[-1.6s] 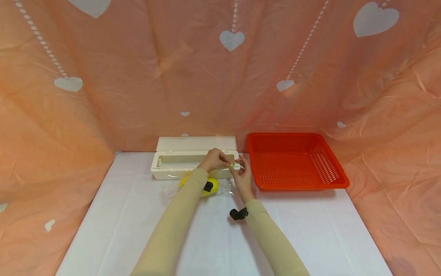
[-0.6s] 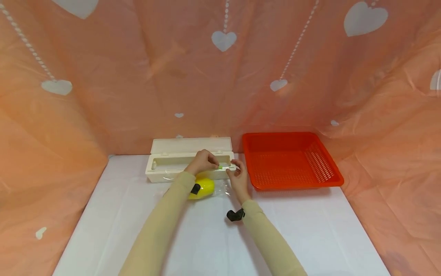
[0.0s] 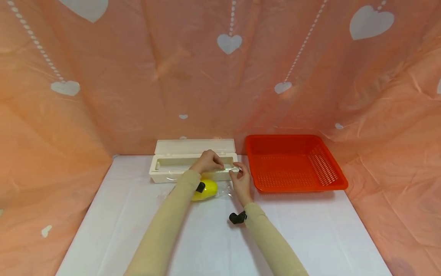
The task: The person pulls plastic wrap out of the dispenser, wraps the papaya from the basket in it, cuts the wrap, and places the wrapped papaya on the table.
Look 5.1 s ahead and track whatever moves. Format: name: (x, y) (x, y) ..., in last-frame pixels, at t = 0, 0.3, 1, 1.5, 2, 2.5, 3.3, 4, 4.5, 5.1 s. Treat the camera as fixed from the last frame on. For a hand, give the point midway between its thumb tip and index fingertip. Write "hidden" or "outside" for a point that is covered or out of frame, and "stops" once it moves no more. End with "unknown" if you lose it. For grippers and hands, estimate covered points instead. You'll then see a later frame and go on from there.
green slide cutter: (225, 169) (218, 169) (185, 170) (185, 170) (173, 170) (158, 170) (154, 171) stops
left hand: (220, 168) (214, 168) (182, 167) (183, 169) (171, 169) (157, 170) (147, 169) (147, 169) (145, 177) (153, 179)
right hand: (229, 167) (229, 167) (229, 167) (229, 168) (229, 168) (229, 168) (229, 168) (229, 168) (230, 168) (233, 179)

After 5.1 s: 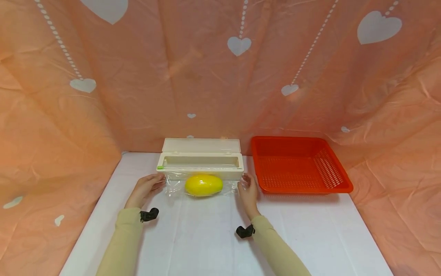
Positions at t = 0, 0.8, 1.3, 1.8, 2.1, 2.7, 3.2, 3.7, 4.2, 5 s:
yellow papaya: (204, 185) (204, 185) (204, 185) (205, 188) (205, 191) (204, 191) (205, 191) (205, 192) (205, 194) (208, 196)
sheet of clear plastic wrap: (203, 184) (203, 185) (204, 188) (204, 188) (204, 191) (204, 191) (204, 191) (204, 193) (205, 194) (206, 197)
left hand: (160, 176) (168, 177) (169, 177) (170, 181) (171, 188) (175, 193) (177, 192) (178, 187) (189, 188) (194, 194)
right hand: (239, 178) (230, 178) (233, 180) (232, 181) (231, 183) (227, 182) (222, 185) (221, 184) (223, 181) (223, 190)

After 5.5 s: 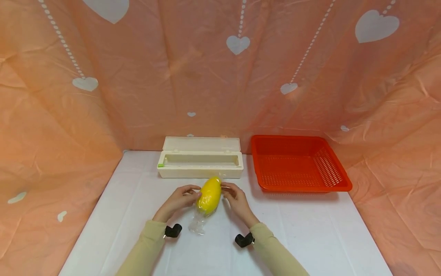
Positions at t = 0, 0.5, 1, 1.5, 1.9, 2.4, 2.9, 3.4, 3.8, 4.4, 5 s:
right hand: (220, 188) (217, 187) (214, 197) (205, 221) (202, 223) (204, 224) (204, 220) (204, 209) (202, 196) stops

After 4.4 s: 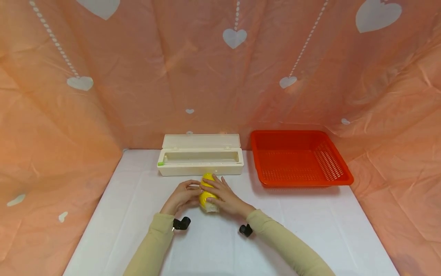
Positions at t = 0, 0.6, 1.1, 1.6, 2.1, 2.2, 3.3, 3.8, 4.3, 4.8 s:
left hand: (200, 188) (201, 188) (201, 188) (201, 187) (200, 188) (200, 188) (184, 168) (198, 181) (203, 186) (205, 187)
right hand: (201, 193) (202, 191) (202, 189) (203, 189) (201, 190) (202, 190) (213, 194) (214, 200) (217, 195) (214, 205)

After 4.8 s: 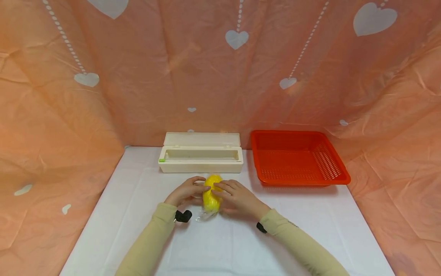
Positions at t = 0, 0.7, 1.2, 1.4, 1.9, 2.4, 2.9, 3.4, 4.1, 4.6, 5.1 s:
right hand: (214, 202) (207, 213) (207, 216) (208, 211) (212, 190) (212, 189) (213, 188) (214, 190) (221, 187) (221, 187) (224, 184)

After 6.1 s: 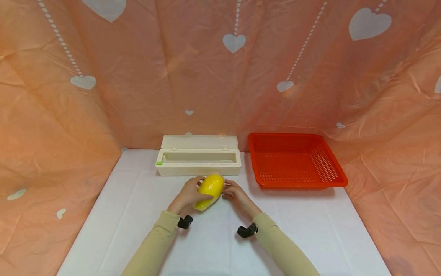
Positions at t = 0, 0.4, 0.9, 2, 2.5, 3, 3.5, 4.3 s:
left hand: (207, 189) (207, 189) (208, 189) (205, 188) (204, 187) (200, 185) (198, 185) (193, 183)

